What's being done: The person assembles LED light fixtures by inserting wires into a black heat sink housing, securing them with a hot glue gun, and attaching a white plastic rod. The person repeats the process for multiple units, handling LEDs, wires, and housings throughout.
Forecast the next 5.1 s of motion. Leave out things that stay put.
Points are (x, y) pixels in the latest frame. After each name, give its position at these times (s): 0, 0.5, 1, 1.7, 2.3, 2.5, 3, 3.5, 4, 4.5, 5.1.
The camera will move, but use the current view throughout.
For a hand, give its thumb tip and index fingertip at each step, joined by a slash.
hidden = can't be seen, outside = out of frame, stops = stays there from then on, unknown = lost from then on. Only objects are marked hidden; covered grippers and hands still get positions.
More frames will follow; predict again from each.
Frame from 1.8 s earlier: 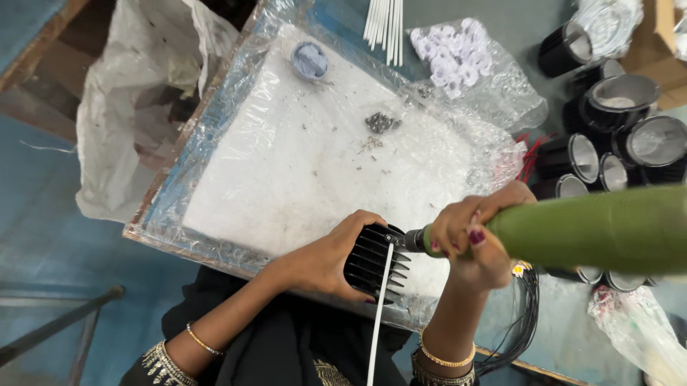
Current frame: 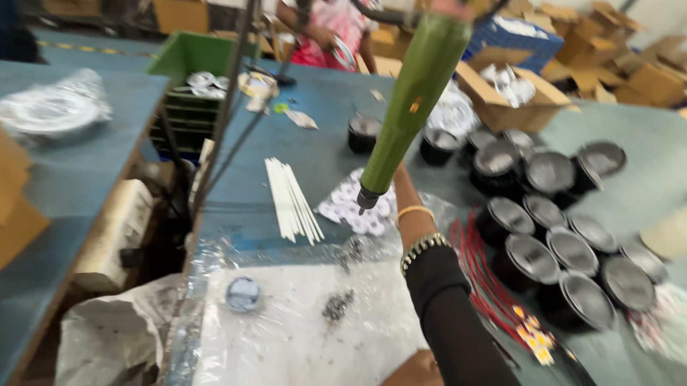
black finned housing: (438, 147) (438, 147) (445, 162) outside outside stops
left hand: (470, 368)/(468, 373) (486, 380)/(476, 381) (488, 359)/(479, 353) outside outside outside outside outside outside outside outside
right hand: (376, 119)/(386, 131) (457, 167)/(474, 156) (431, 164)/(443, 152) outside outside/(604, 378) outside/(607, 378) outside outside outside/(284, 346) (265, 337)/(264, 330) (285, 324)/(277, 323)

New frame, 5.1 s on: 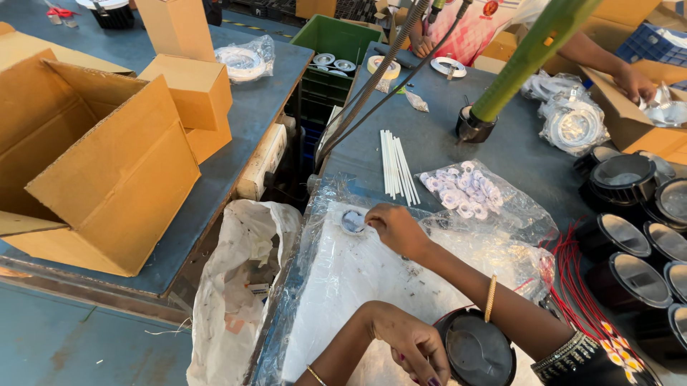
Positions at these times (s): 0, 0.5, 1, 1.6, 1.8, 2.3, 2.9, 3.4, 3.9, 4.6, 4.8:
LED chip with red and black wires: hidden outside outside (363, 340) (369, 347) (393, 363) (392, 365) (392, 369) (394, 374) (393, 379) (394, 382)
small thin paste applicator stick: (364, 224) (365, 226) (368, 234) (396, 259) (405, 327) (411, 366) (411, 382) (416, 384) (416, 378) outside outside
left hand: (431, 383)/outside (398, 382)/outside outside (350, 349)/(355, 349) (358, 356)/(362, 356) (382, 373)/(382, 368) (378, 371)/(383, 373) (371, 372)/(378, 378) (375, 377)/(388, 381) (373, 378)/(382, 384) (374, 377)/(382, 385)
right hand: (372, 223)/(367, 220) (372, 224)/(361, 223) (375, 229)/(367, 227) (407, 261)/(399, 259) (424, 333)/(412, 323) (430, 382)/(425, 363) outside outside outside/(436, 379) outside outside

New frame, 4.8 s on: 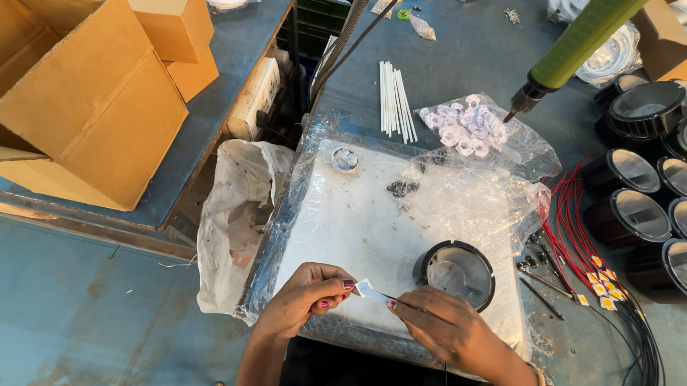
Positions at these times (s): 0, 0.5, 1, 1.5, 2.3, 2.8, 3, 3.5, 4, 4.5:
black finned housing: (455, 277) (455, 277) (455, 277) (455, 277) (455, 277) (455, 277) (455, 277) (455, 277) (454, 284) (450, 304)
LED chip with red and black wires: (364, 287) (358, 281) (347, 278) (366, 271) (431, 297) (461, 295) (458, 286) (447, 279) (448, 280) (442, 299)
small thin paste applicator stick: (379, 297) (360, 215) (347, 158) hidden hidden hidden hidden hidden hidden hidden
left hand: (346, 283)/(353, 291) (340, 279)/(348, 286) (332, 278)/(341, 284) (356, 272)/(364, 280) (436, 300)/(435, 319) (465, 300)/(450, 322) (448, 281)/(426, 305) (439, 298)/(429, 290) (464, 329)/(439, 250) (454, 346)/(439, 277)
right hand: (407, 328)/(395, 306) (415, 271)/(406, 264) (355, 160)/(353, 155) (401, 283)/(395, 267) (492, 321)/(486, 307) (519, 331)/(493, 302) (508, 318)/(485, 293) (481, 304)/(464, 280) (583, 204)/(580, 198) (545, 203)/(550, 195)

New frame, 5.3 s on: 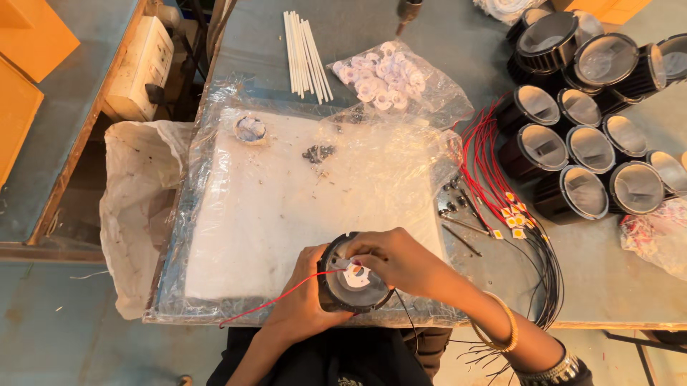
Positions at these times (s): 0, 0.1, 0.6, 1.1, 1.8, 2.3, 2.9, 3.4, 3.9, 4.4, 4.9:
black finned housing: (355, 273) (355, 274) (364, 277) (364, 277) (364, 277) (364, 277) (364, 277) (364, 277) (364, 277) (367, 278) (368, 280)
left hand: (352, 313)/(330, 244) (350, 314)/(322, 243) (346, 301)/(345, 274) (344, 266)/(348, 261) (345, 272)/(354, 264) (351, 286)/(362, 266) (352, 283)/(363, 260) (348, 274)/(367, 259) (352, 273)/(363, 263) (352, 281)/(363, 263) (347, 284)/(356, 259)
right hand: (358, 263)/(349, 260) (349, 258)/(339, 256) (410, 220)/(404, 208) (406, 242)/(401, 230) (406, 244)/(401, 231) (405, 241)/(400, 228) (406, 242)/(400, 229) (406, 242)/(400, 230) (407, 242)/(402, 231) (354, 314)/(401, 250) (383, 315)/(371, 239)

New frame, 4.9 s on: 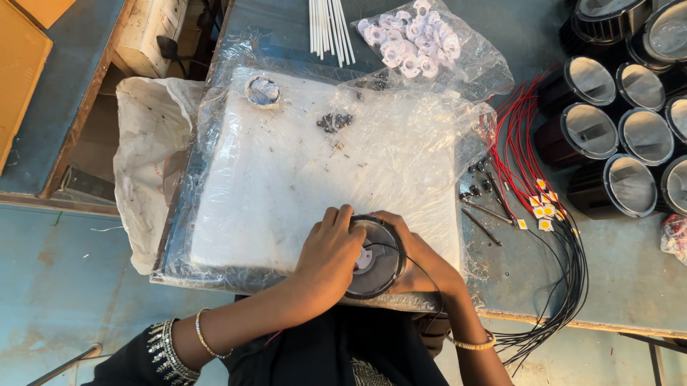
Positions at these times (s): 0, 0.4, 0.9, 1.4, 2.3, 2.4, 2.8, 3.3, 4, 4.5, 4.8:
green electric screwdriver: outside outside outside outside outside outside outside outside outside (520, 48) (611, 111)
left hand: (345, 260)/(357, 235) (339, 260)/(359, 238) (340, 259)/(357, 238) (342, 256)/(356, 236) (337, 259)/(364, 238) (337, 259)/(363, 240) (339, 263)/(364, 245) (345, 267)/(361, 250) (338, 264)/(363, 245) (342, 261)/(369, 241) (344, 261)/(369, 244)
right hand: (379, 295)/(375, 215) (380, 298)/(372, 211) (379, 187)/(365, 172) (349, 146)/(352, 141) (392, 259)/(389, 245) (387, 265)/(383, 249) (380, 269)/(376, 255) (365, 274)/(360, 259) (428, 166)/(430, 151) unknown

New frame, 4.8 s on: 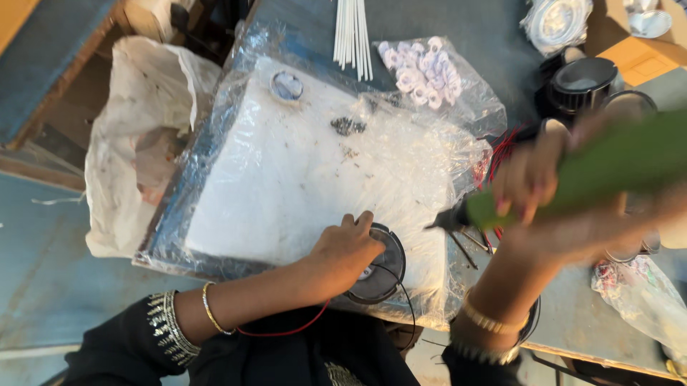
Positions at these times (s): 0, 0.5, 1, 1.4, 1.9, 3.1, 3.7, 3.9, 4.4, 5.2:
green electric screwdriver: (590, 172) (530, 294) (528, 285) (531, 280) (531, 294) (533, 302) (537, 287) (555, 276) (554, 275) (559, 246)
left hand: (346, 267)/(372, 254) (352, 268)/(376, 254) (357, 265)/(381, 249) (357, 265)/(377, 250) (354, 268)/(375, 250) (361, 262)/(377, 241) (356, 266)/(380, 246) (355, 261)/(379, 243) (357, 259)/(377, 249) (364, 176)/(365, 176)
right hand: (668, 196)/(560, 162) (517, 316)/(471, 262) (511, 309)/(464, 257) (509, 304)/(468, 252) (508, 315)/(467, 262) (487, 326)/(465, 262) (520, 326)/(485, 255) (589, 335)/(507, 259) (580, 326)/(506, 257) (594, 306)/(519, 237)

